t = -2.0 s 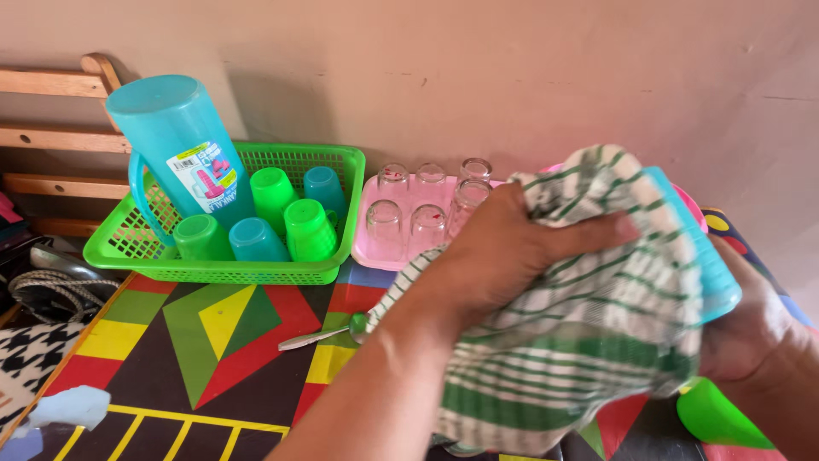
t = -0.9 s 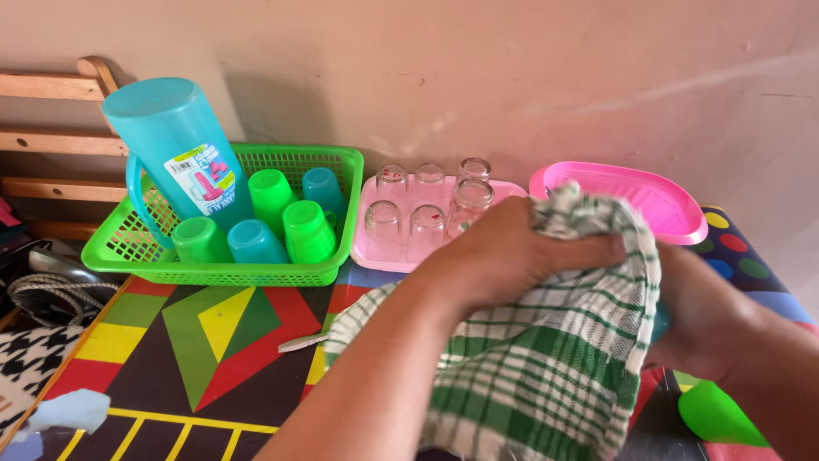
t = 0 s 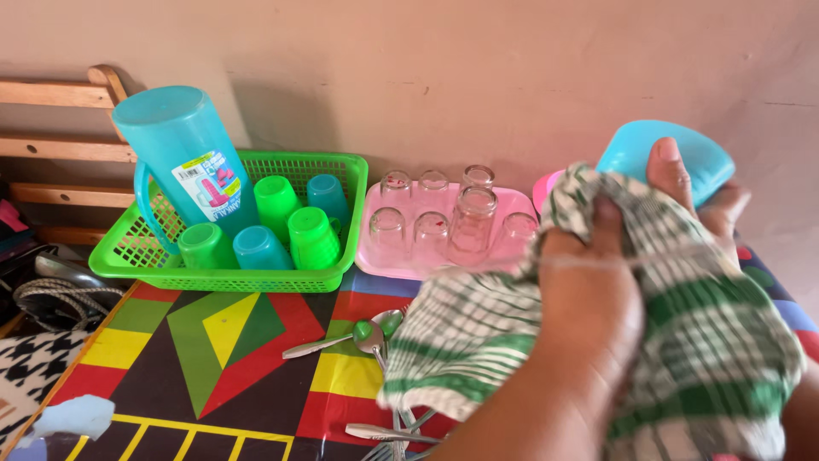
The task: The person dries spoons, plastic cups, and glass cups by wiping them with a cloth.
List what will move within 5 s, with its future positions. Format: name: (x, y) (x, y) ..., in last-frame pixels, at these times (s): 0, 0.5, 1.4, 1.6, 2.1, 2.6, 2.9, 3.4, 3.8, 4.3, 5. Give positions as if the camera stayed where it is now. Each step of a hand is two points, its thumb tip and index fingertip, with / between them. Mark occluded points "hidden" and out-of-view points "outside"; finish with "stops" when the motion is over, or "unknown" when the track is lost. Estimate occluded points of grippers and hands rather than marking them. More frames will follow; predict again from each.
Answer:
green and white checked cloth: (627, 314) (588, 355) (627, 306) (698, 231) (671, 259) (701, 241) (601, 330) (576, 323) (562, 224) (561, 280) (506, 348)
blue plastic cup: (659, 173) (624, 188) (633, 216) (628, 144) (625, 144) (625, 150) (607, 219) (638, 236) (608, 193) (625, 220) (556, 244)
left hand: (596, 187)/(605, 200) (528, 199)/(574, 202) (652, 285)/(663, 246) (685, 249)/(664, 196) (665, 239)/(656, 200) (673, 238)/(644, 197) (658, 268)/(650, 244) (647, 280)/(641, 238) (558, 171)/(568, 161) (582, 182)/(573, 170) (555, 223)/(512, 202)
right hand: (619, 222)/(677, 183) (594, 204)/(692, 120) (689, 163)/(634, 188) (699, 210)/(669, 195) (743, 142)/(638, 174) (705, 149)/(631, 186) (665, 184)/(624, 194) (664, 202)/(613, 216) (647, 193)/(606, 181) (625, 269)/(605, 252) (586, 255)/(561, 235)

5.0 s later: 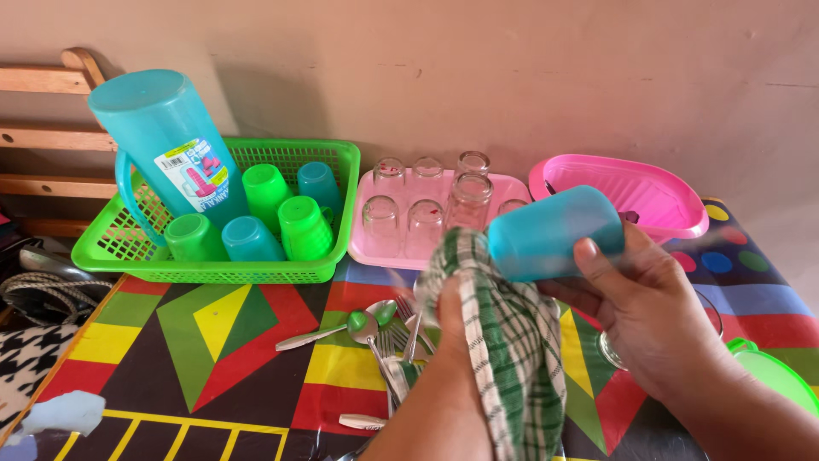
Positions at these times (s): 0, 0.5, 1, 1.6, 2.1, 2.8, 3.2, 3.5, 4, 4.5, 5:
green and white checked cloth: (505, 339) (427, 319) (298, 290) (334, 306) (347, 304) (530, 341) (656, 314) (559, 249) (578, 239) (614, 298) (567, 271)
blue plastic cup: (557, 234) (453, 229) (306, 224) (304, 215) (315, 233) stops
clear glass mug: (655, 330) (655, 330) (655, 330) (655, 330) (655, 330) (625, 318) (567, 254) (647, 276) (649, 247) (737, 322) (624, 221)
left hand: (557, 213)/(512, 191) (445, 262)/(395, 212) (287, 205)/(252, 200) (311, 239)/(282, 208) (441, 222)/(426, 205) (563, 285)/(533, 267) (724, 281)/(710, 245) (583, 158)/(546, 126) (654, 232)/(567, 159) (674, 252)/(631, 232) (635, 303)/(591, 275)
right hand: (587, 246)/(562, 225) (500, 212)/(475, 221) (336, 222)/(317, 227) (350, 236)/(332, 241) (508, 246)/(501, 233) (649, 284)/(643, 302) (616, 235)/(590, 243) (612, 216)/(579, 224) (640, 186)/(603, 191) (673, 171)/(618, 178) (653, 183)/(594, 188)

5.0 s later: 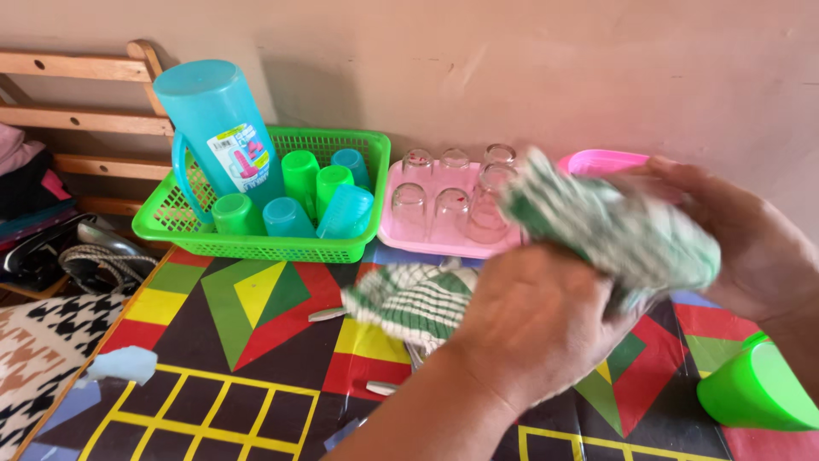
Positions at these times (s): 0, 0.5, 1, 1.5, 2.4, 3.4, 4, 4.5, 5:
green and white checked cloth: (589, 243) (586, 253) (577, 290) (610, 307) (553, 299) (512, 328) (520, 333) (535, 298) (524, 289)
clear glass mug: (646, 211) (622, 169) (634, 228) (746, 327) (720, 314) (672, 318) (623, 315) (660, 316) (622, 286)
left hand: (651, 271)/(612, 247) (656, 259)/(630, 229) (713, 335)/(667, 304) (661, 265)/(641, 248) (615, 224)/(635, 217) (586, 240)/(598, 227) (609, 307)/(616, 291) (578, 210)/(590, 217) (582, 254)/(599, 233)
right hand: (674, 168)/(617, 174) (693, 158)/(631, 180) (696, 185)/(622, 211) (710, 215)/(676, 197) (657, 330)/(627, 313) (675, 295)/(590, 234) (604, 364)/(604, 224) (658, 263)/(575, 232) (596, 330)/(577, 194)

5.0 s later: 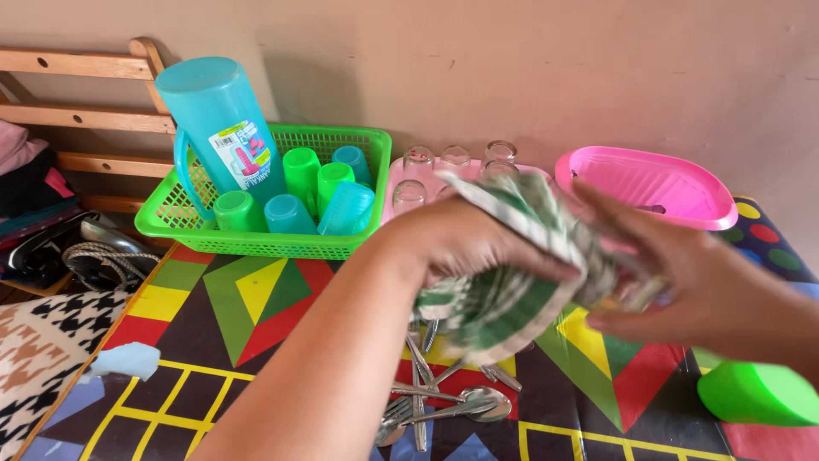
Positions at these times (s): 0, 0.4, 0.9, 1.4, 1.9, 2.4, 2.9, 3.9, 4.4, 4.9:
green and white checked cloth: (518, 275) (515, 286) (528, 294) (467, 224) (494, 165) (512, 166) (555, 169) (596, 212) (640, 232) (566, 229)
clear glass mug: (614, 269) (625, 236) (650, 268) (613, 215) (600, 192) (619, 204) (658, 219) hidden hidden (633, 175)
left hand: (576, 239)/(594, 219) (582, 223)/(572, 203) (599, 259)/(612, 224) (532, 159)/(553, 171) (558, 161)/(575, 184) (585, 167)/(591, 157) (638, 200)/(641, 160) (676, 225)/(675, 200) (695, 260)/(686, 208) (628, 218)/(605, 199)
right hand: (590, 316)/(572, 180) (599, 298)/(590, 183) (639, 316)/(581, 215) (627, 173)/(575, 153) (644, 146)/(594, 162) (671, 157)/(600, 164) (696, 159)/(625, 161) (657, 211)/(618, 197) (691, 198)/(646, 192) (659, 150)/(586, 165)

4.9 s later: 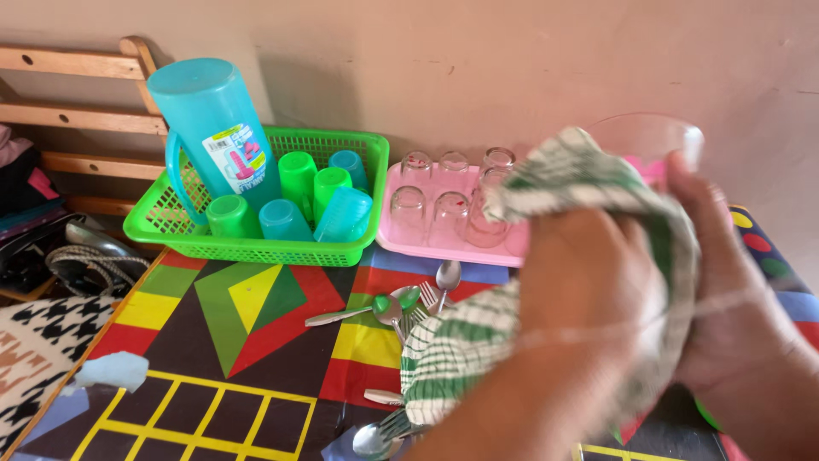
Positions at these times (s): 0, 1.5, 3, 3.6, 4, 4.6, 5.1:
green and white checked cloth: (576, 243) (567, 294) (575, 298) (624, 321) (631, 338) (644, 344) (662, 399)
clear glass mug: (646, 192) (732, 266) (653, 199) (628, 231) (680, 225) (684, 252) (668, 293)
left hand: (640, 234)/(615, 215) (615, 248)/(620, 219) (623, 255)/(632, 237) (624, 307)/(609, 275) (640, 278)/(645, 253) (636, 339)/(646, 309) (668, 369)/(696, 335)
right hand: (674, 168)/(598, 181) (684, 255)/(594, 244) (628, 269)/(606, 198) (684, 181)/(634, 193) (776, 226)/(709, 177) (704, 224)/(642, 241) (731, 241)/(683, 252)

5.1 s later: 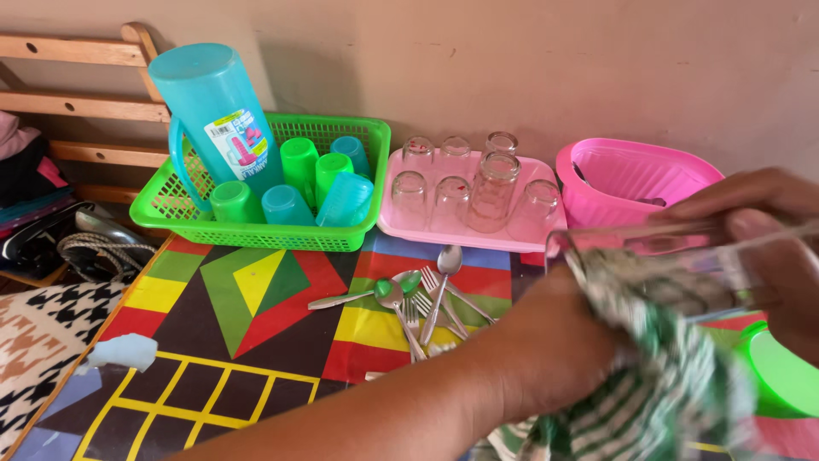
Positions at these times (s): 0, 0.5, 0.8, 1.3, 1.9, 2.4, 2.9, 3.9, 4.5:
green and white checked cloth: (653, 371) (558, 388) (521, 296) (533, 229) (526, 200) (617, 174) (506, 246) (482, 229) (503, 257)
clear glass mug: (665, 269) (603, 315) (630, 308) (566, 297) (552, 245) (579, 272) (584, 200) (530, 247) hidden
left hand: (659, 342)/(689, 308) (600, 359)/(633, 330) (561, 219)/(587, 219) (534, 242)/(527, 253) (543, 190)/(540, 215) (604, 160)/(625, 178) (474, 162)/(522, 167) (497, 210)/(504, 246) (609, 210)/(566, 184)
right hand: (729, 214)/(681, 227) (682, 264)/(628, 281) (686, 275)/(609, 284) (604, 269)/(591, 268) (584, 245)/(568, 240) (669, 219)/(626, 207) (653, 202)/(635, 218) (561, 255)/(561, 256) (586, 249)/(571, 233)

